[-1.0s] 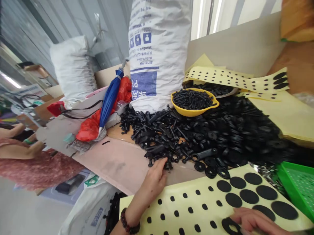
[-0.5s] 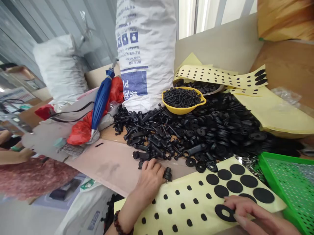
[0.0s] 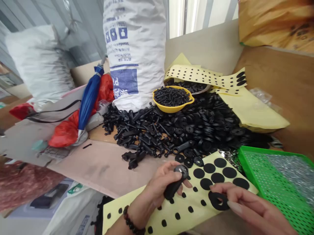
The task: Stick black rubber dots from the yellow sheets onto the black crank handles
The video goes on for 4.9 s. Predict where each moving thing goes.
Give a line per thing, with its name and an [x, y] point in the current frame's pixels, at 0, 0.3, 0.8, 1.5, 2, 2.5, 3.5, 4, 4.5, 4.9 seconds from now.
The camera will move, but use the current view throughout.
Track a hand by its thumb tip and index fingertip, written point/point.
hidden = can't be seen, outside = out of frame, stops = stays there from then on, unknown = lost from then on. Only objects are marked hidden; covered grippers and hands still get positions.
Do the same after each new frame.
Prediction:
yellow sheet of black rubber dots: [182, 202] [182, 202] [182, 202] [182, 202] [182, 202] [182, 202] [182, 202] [182, 202] [174, 201] [170, 203]
black crank handle: [176, 183] [202, 190] [202, 196] [200, 197] [202, 198] [202, 198] [202, 205] [187, 209] hidden hidden
black rubber dot: [219, 200] [218, 197] [212, 198] [210, 198] [209, 199] [208, 201] [207, 203] [192, 206] hidden hidden
left hand: [183, 174]/[182, 168] [208, 200]/[211, 189] [203, 209]/[222, 199] [199, 210]/[216, 199] [207, 197]/[214, 200] [206, 201]/[210, 196] [208, 198]/[206, 196] [203, 216]/[197, 204] [110, 194]/[109, 184] [212, 223]/[213, 215]
right hand: [226, 199]/[229, 209] [225, 195]/[229, 206] [220, 196]/[226, 206] [215, 197]/[223, 208] [215, 197]/[222, 209] [215, 199]/[220, 211] [218, 196]/[210, 199] [201, 214]/[187, 199] [221, 196]/[216, 191] [221, 197]/[216, 195]

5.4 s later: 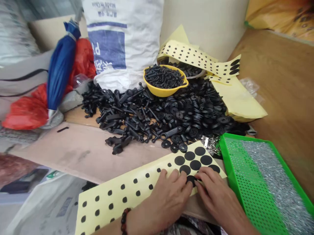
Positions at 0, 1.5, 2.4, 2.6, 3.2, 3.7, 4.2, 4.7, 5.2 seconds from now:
black crank handle: hidden [140, 151] [179, 176] [179, 169] [185, 182] [183, 183] [182, 183] stops
black rubber dot: [191, 181] [190, 184] [196, 178] [200, 180] [199, 183] [194, 184] [192, 185] [192, 185] [188, 184]
left hand: [187, 194]/[189, 187] [139, 149]/[142, 140] [168, 177]/[172, 178] [173, 176]/[180, 171] [194, 199]/[189, 181] [187, 197]/[197, 184] [180, 195]/[195, 188] [180, 194]/[196, 188] [186, 189]/[188, 181]
right hand: [199, 181]/[195, 179] [198, 186]/[198, 191] [203, 178]/[204, 187] [206, 178]/[207, 188] [208, 181]/[207, 189] [203, 184]/[205, 192] [200, 184]/[202, 193] [198, 183]/[201, 192] [196, 186]/[198, 194]

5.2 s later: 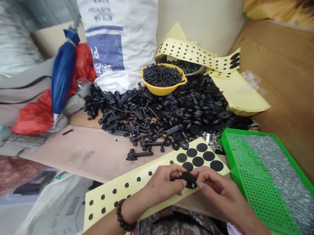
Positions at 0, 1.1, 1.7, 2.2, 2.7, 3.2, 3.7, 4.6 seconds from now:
yellow sheet of black rubber dots: [156, 181] [156, 181] [156, 181] [160, 187] [164, 192] [155, 189] [154, 187] [158, 188]
black crank handle: [182, 179] [183, 191] [178, 212] hidden hidden hidden hidden hidden
black rubber dot: [190, 180] [186, 176] [178, 193] hidden hidden hidden hidden hidden
black rubber dot: [188, 166] [188, 166] [188, 166] [188, 166] [188, 166] [188, 166] [188, 170] [188, 179]
left hand: [188, 185]/[190, 178] [187, 176]/[186, 170] [183, 192]/[182, 189] [77, 188]/[76, 185] [185, 196]/[183, 193] [190, 187]/[187, 172] [190, 187]/[187, 173] [143, 159]/[146, 162]
right hand: [197, 182]/[200, 189] [192, 182]/[183, 171] [181, 194]/[169, 184] unknown

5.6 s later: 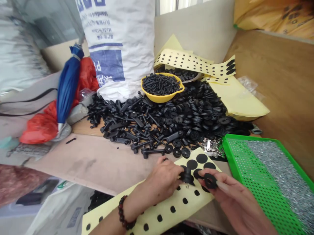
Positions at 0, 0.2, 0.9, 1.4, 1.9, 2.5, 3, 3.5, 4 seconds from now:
black crank handle: [184, 176] [183, 174] [184, 180] [184, 182] [183, 182] [185, 184] [184, 184] [187, 185] [191, 189]
black rubber dot: [210, 181] [212, 184] [197, 184] [196, 184] [195, 184] [193, 186] [192, 186] [192, 187] [196, 185]
left hand: [179, 178]/[182, 178] [187, 184]/[181, 182] [188, 189]/[195, 186] [179, 192]/[195, 185] [179, 192]/[196, 187] [186, 188]/[197, 187] [189, 188]/[194, 183] [195, 187]/[194, 183] [202, 184]/[196, 178]
right hand: [215, 180]/[215, 187] [219, 183]/[218, 189] [205, 182]/[209, 193] [202, 182]/[207, 191] [201, 183]/[205, 192] [198, 185]/[204, 193] [197, 185]/[204, 194] [199, 188]/[203, 197] [214, 192]/[202, 189]

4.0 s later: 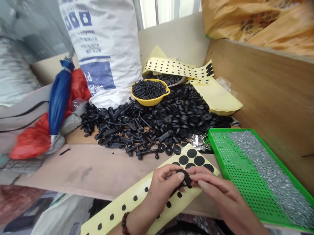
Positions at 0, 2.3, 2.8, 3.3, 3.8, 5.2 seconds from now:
yellow sheet of black rubber dots: [155, 193] [167, 210] [161, 212] [154, 214] [146, 202] [145, 197]
left hand: [188, 174]/[185, 172] [96, 195]/[103, 193] outside/[86, 231] [112, 218]/[120, 210] [173, 208]/[174, 195] [177, 189]/[174, 175]
right hand: [199, 181]/[190, 180] [186, 215]/[183, 208] unknown

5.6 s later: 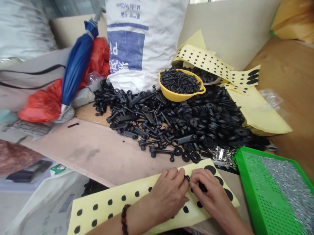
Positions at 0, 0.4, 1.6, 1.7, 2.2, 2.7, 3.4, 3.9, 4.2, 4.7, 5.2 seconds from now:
yellow sheet of black rubber dots: [157, 200] [165, 207] [165, 207] [165, 207] [165, 207] [165, 207] [165, 207] [165, 207] [165, 207] [165, 207] [158, 210]
black crank handle: [161, 151] [160, 153] [188, 178] [189, 179] [188, 186] [188, 187] [188, 183] [186, 183] [186, 188] [185, 191] hidden
black rubber dot: [188, 180] [188, 189] [201, 182] [202, 183] [202, 185] [200, 185] [197, 186] [194, 186] [194, 184] [191, 189] hidden
left hand: [189, 199]/[186, 184] [164, 156]/[167, 154] [190, 184]/[195, 175] [192, 186]/[198, 177] [195, 181]/[207, 185] [195, 180]/[205, 185] [198, 188]/[197, 184] [197, 186]/[197, 183] [200, 185]/[196, 181] [195, 190]/[191, 183] [117, 186]/[118, 172]
right hand: [192, 181]/[193, 187] [194, 188]/[196, 196] [211, 182]/[213, 193] [211, 183]/[213, 193] [210, 184]/[213, 195] [208, 185]/[212, 196] [206, 187]/[209, 197] [209, 189]/[200, 189] [219, 188]/[206, 183] [201, 196]/[189, 183] [215, 197]/[211, 192]

